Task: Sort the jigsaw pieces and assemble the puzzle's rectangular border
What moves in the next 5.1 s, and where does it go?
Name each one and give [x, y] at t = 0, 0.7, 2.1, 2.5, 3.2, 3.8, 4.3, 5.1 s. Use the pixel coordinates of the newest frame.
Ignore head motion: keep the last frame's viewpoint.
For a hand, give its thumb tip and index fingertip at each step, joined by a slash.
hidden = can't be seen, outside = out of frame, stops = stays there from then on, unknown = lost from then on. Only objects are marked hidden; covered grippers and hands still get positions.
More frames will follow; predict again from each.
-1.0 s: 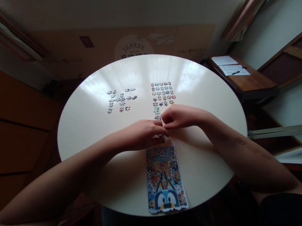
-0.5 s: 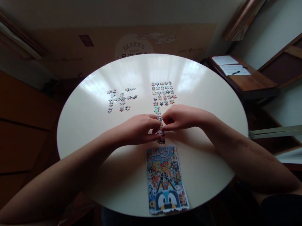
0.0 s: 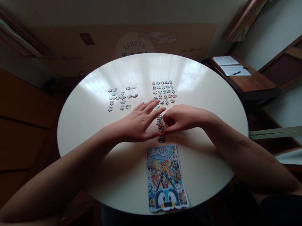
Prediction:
left hand: [160, 135]/[165, 110] [164, 137]/[170, 117] [164, 139]/[169, 120] [163, 140]/[170, 122] [143, 118]/[132, 125] [150, 138]/[137, 141] [152, 132]/[137, 137] [108, 78]/[113, 90]
right hand: [164, 134]/[175, 129] [165, 142]/[183, 138] [166, 139]/[181, 136] [165, 138]/[180, 137] [163, 127]/[158, 115] [161, 136]/[155, 114] [162, 134]/[157, 119] [161, 107]/[171, 117]

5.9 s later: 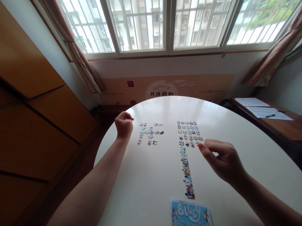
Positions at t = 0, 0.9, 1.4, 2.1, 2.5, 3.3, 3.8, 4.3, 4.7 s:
light blue jigsaw edge piece: [142, 132] hidden hidden [141, 132] [139, 132] [176, 146] [179, 147] stops
left hand: [130, 123]/[131, 120] [141, 129]/[145, 128] [140, 129]/[144, 128] [139, 131]/[141, 131] [136, 133]/[138, 132] [173, 146]/[175, 146] [176, 146]/[178, 146] [177, 145]/[177, 145] [177, 145]/[178, 148]
right hand: [200, 147]/[217, 162] [198, 150]/[215, 164] [190, 151]/[189, 156] [190, 151]/[191, 159] [191, 150]/[190, 155] [189, 155]/[184, 149] [188, 159]/[183, 155] stops

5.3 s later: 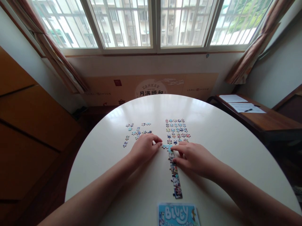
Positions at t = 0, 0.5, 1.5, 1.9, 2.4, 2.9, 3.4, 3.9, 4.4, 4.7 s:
light blue jigsaw edge piece: [134, 133] [134, 133] [134, 133] [134, 133] [134, 133] [131, 132] [129, 130] [136, 126] [136, 122] [157, 143]
left hand: [161, 143]/[163, 144] [162, 146]/[165, 147] [121, 113]/[121, 114] [130, 129]/[131, 128] [132, 135]/[134, 134] [131, 134]/[131, 134] [128, 125]/[130, 124] [135, 126]/[137, 125] [136, 124]/[135, 125] [153, 142]/[154, 145]
right hand: [176, 160]/[172, 154] [177, 158]/[170, 150] [180, 144]/[184, 151] [184, 143]/[199, 153] [177, 146]/[173, 143] [175, 149]/[169, 142] [177, 146]/[171, 142] [175, 146]/[169, 143] [175, 147]/[168, 145] [174, 150]/[167, 146]

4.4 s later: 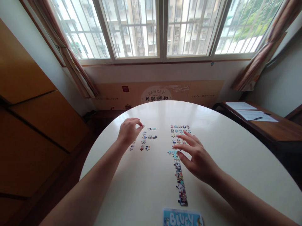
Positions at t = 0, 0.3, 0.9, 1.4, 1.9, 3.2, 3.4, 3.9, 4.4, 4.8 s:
light blue jigsaw edge piece: [143, 127] [162, 147] [166, 152] [166, 151] [163, 153] [163, 157] [161, 157] [167, 151] stops
left hand: [142, 128]/[142, 129] [158, 147]/[160, 150] [164, 153]/[165, 155] [167, 154]/[168, 150] [162, 156]/[164, 155] [160, 160]/[165, 159] [159, 159]/[163, 160] [165, 153]/[166, 152] [167, 153]/[168, 154] [165, 150]/[167, 152]
right hand: [181, 153]/[173, 150] [180, 155]/[172, 151] [177, 157]/[172, 155] [177, 158]/[171, 154] [177, 158]/[171, 155] stops

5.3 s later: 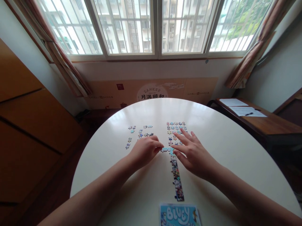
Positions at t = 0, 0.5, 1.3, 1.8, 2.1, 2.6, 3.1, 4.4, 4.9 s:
light blue jigsaw edge piece: [150, 126] [150, 126] [150, 126] [151, 127] [160, 132] [154, 150] [154, 151] [159, 149] [160, 149]
left hand: [161, 148]/[165, 150] [162, 149]/[165, 153] [130, 130]/[131, 130] [152, 130]/[150, 128] [159, 132]/[159, 133] [152, 149]/[155, 147] [151, 151]/[155, 151] [159, 146]/[159, 144] [158, 145]/[159, 143]
right hand: [175, 152]/[170, 149] [176, 153]/[171, 152] [179, 148]/[174, 148] [178, 148]/[172, 147] [177, 148]/[171, 148] [175, 152]/[168, 151] [169, 157]/[165, 151] [169, 157]/[165, 152] [180, 146]/[175, 144]

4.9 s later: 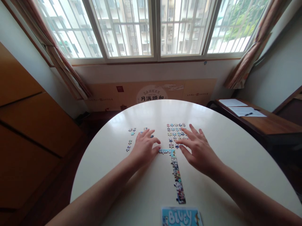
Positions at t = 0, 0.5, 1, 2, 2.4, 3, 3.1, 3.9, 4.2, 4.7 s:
turquoise jigsaw edge piece: [133, 133] [133, 133] [133, 133] [130, 134] [129, 135] [129, 139] [129, 139] [134, 134] [152, 151] [155, 151]
left hand: [159, 147]/[159, 145] [156, 151]/[157, 151] [127, 128]/[128, 129] [129, 136]/[130, 133] [129, 137]/[128, 135] [128, 140]/[127, 140] [129, 140]/[128, 141] [135, 135]/[136, 134] [152, 150]/[157, 148] [155, 151]/[159, 152]
right hand: [180, 147]/[175, 145] [179, 153]/[175, 154] [182, 148]/[177, 148] [181, 151]/[175, 150] [181, 151]/[177, 150] [181, 152]/[176, 152] [180, 153]/[176, 154] [178, 155]/[172, 155] [174, 157]/[168, 155] [170, 158]/[166, 155]

